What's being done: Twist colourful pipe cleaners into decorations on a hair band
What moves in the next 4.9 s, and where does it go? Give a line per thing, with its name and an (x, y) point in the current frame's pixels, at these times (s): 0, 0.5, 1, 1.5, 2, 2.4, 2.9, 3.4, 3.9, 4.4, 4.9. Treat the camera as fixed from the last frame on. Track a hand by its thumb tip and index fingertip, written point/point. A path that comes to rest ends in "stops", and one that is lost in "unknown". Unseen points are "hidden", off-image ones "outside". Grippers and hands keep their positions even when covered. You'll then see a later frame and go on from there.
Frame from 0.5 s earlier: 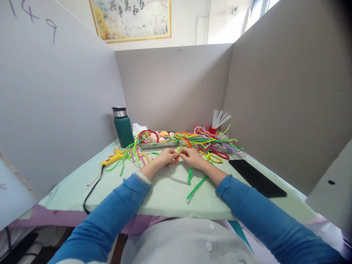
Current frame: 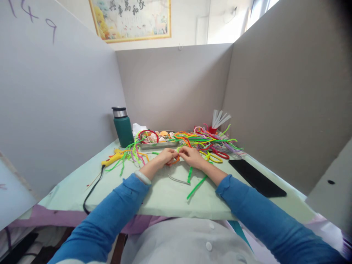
orange pipe cleaner: (173, 162) (173, 162) (173, 162) (175, 162) (177, 162) (174, 163) (167, 151) (166, 155) (166, 155) (166, 155) (165, 152)

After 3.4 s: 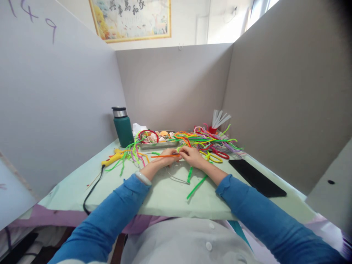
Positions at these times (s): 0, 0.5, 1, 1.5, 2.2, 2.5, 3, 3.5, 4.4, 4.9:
orange pipe cleaner: (166, 155) (166, 155) (166, 155) (165, 153) (168, 147) (168, 147) (169, 145) stops
left hand: (184, 157)/(181, 156) (184, 155)/(180, 155) (183, 155)/(180, 155) (183, 154)/(181, 156) (182, 154)/(178, 160) (182, 154)/(178, 160) (181, 152)/(178, 158) (180, 150)/(178, 157) (180, 153)/(178, 155) (178, 155)/(180, 153)

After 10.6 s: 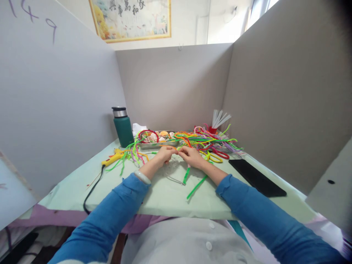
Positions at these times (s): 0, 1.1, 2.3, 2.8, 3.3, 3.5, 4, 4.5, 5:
orange pipe cleaner: (169, 148) (172, 152) (175, 150) stops

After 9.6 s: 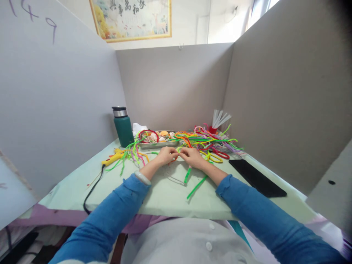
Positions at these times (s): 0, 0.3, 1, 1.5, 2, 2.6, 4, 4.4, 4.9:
orange pipe cleaner: (175, 158) (175, 158) (174, 158) (174, 158) (173, 161) (172, 161) (171, 163) (171, 163) (168, 167)

